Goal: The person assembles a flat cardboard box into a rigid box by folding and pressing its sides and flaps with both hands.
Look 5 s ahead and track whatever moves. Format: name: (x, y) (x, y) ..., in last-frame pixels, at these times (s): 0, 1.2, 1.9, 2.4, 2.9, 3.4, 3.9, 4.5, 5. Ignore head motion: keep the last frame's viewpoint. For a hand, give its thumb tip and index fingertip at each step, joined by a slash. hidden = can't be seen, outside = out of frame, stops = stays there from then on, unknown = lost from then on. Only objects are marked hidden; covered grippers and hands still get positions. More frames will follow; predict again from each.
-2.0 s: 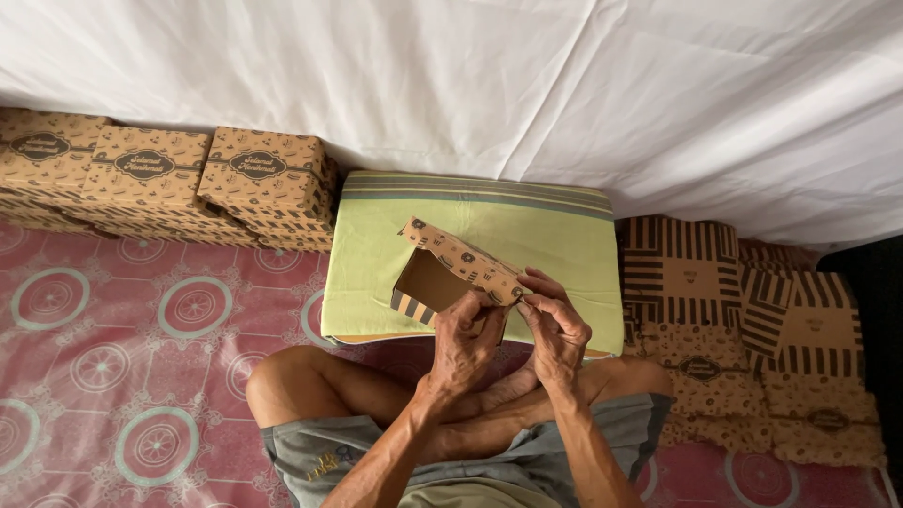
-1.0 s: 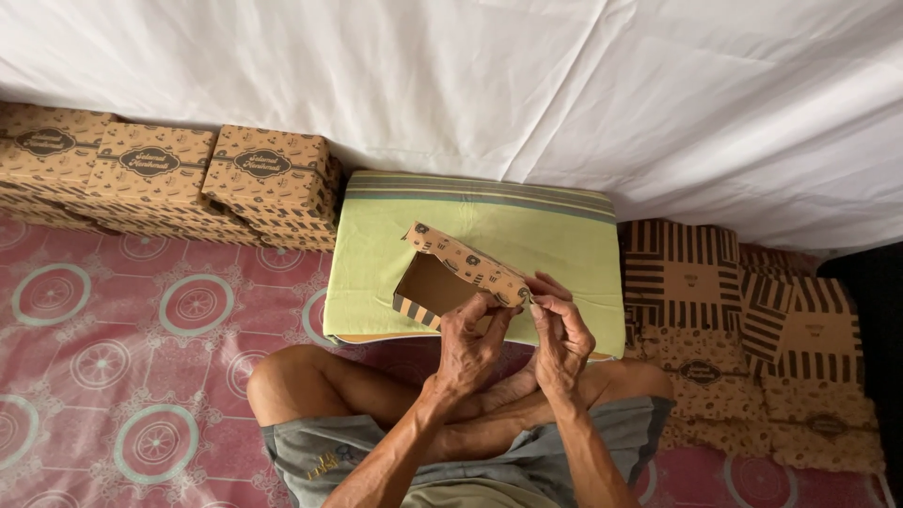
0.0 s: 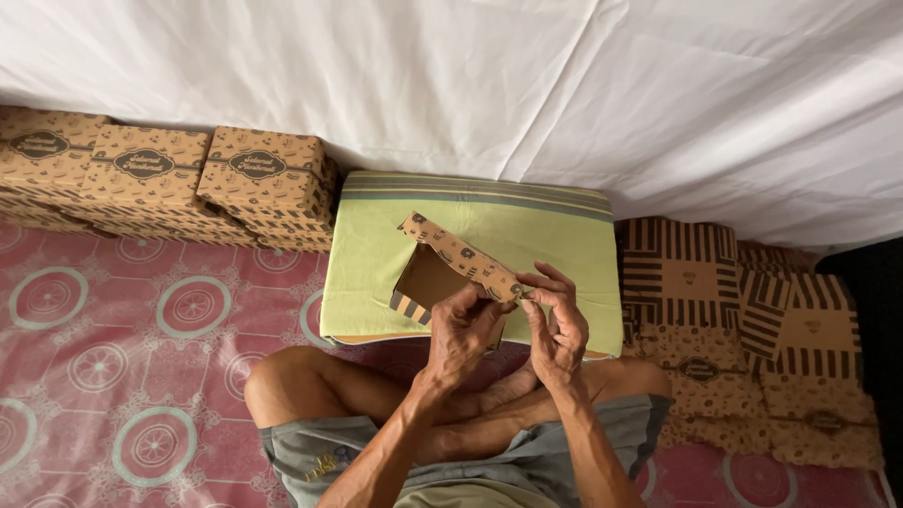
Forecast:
left hand: (507, 306)/(498, 317) (507, 307)/(506, 316) (507, 303)/(497, 310) (512, 304)/(498, 311) (506, 305)/(492, 309) (510, 303)/(500, 306) (515, 303)/(503, 309) (517, 295)/(506, 302) (516, 293)/(518, 295)

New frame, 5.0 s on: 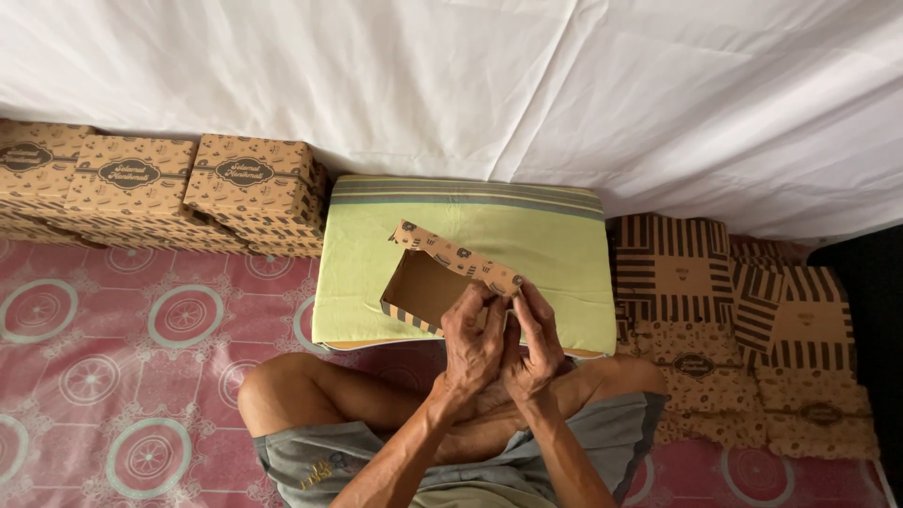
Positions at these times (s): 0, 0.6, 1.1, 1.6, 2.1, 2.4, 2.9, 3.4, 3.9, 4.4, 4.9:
brown patterned cardboard box: (449, 281) (448, 291) (461, 291) (472, 290) (469, 289) (470, 290) (468, 290) (470, 289) (469, 283) stops
left hand: (506, 296)/(508, 298) (488, 311)/(506, 307) (406, 280)/(386, 247) (408, 268)/(410, 259) (402, 268)/(415, 222) (407, 268)/(430, 229) (440, 299)/(431, 232) (449, 284)/(437, 258) (421, 299)/(436, 268) (415, 300)/(423, 270) (413, 318)/(416, 272)
right hand: (509, 311)/(509, 295) (503, 297)/(532, 272) (524, 288)/(524, 256) (542, 271)/(537, 239) (533, 275)/(536, 245) (529, 278)/(513, 254) (528, 275)/(511, 252) (527, 280)/(510, 261) (536, 303)/(520, 274) (523, 311)/(505, 289) (518, 319)/(504, 289)

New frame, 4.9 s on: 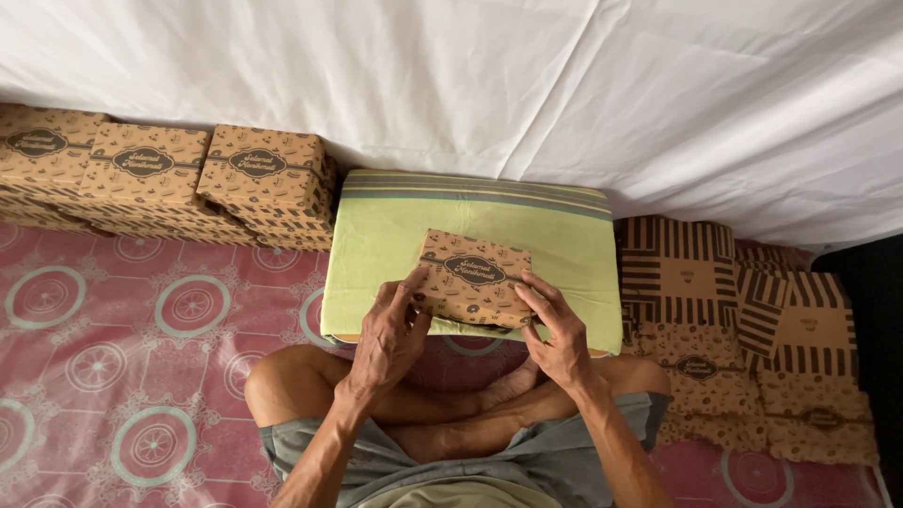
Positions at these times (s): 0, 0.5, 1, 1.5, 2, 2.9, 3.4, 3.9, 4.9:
left hand: (422, 311)/(427, 265) (419, 307)/(422, 265) (419, 314)/(421, 268) (421, 315)/(423, 271) (440, 311)/(427, 270) (456, 315)/(436, 266) (422, 310)/(437, 267) (443, 313)/(447, 280) (436, 317)/(462, 298)
right hand: (527, 316)/(514, 286) (512, 340)/(512, 293) (510, 333)/(517, 299) (508, 331)/(514, 313) (513, 332)/(514, 308) (481, 322)/(504, 284) (499, 323)/(507, 285) (491, 323)/(492, 290) (503, 323)/(486, 307)

